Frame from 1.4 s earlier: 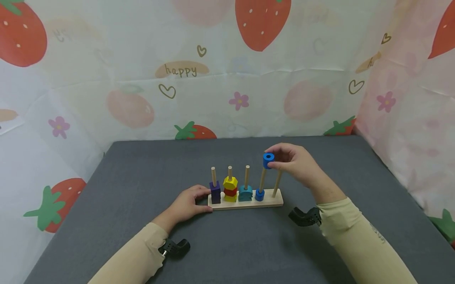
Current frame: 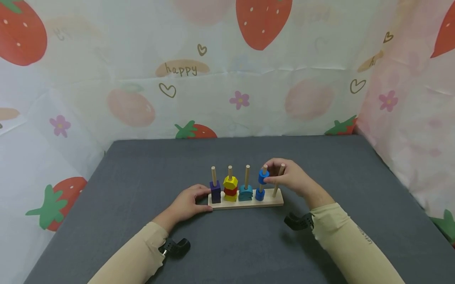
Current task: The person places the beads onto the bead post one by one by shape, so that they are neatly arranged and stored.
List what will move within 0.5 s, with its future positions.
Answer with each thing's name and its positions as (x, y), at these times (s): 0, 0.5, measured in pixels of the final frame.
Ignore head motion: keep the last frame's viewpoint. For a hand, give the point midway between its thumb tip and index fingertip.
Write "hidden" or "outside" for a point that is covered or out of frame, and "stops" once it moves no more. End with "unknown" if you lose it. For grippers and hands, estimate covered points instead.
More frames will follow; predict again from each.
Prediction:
blue round bead: (264, 177) (262, 186)
right hand: (258, 173) (256, 182)

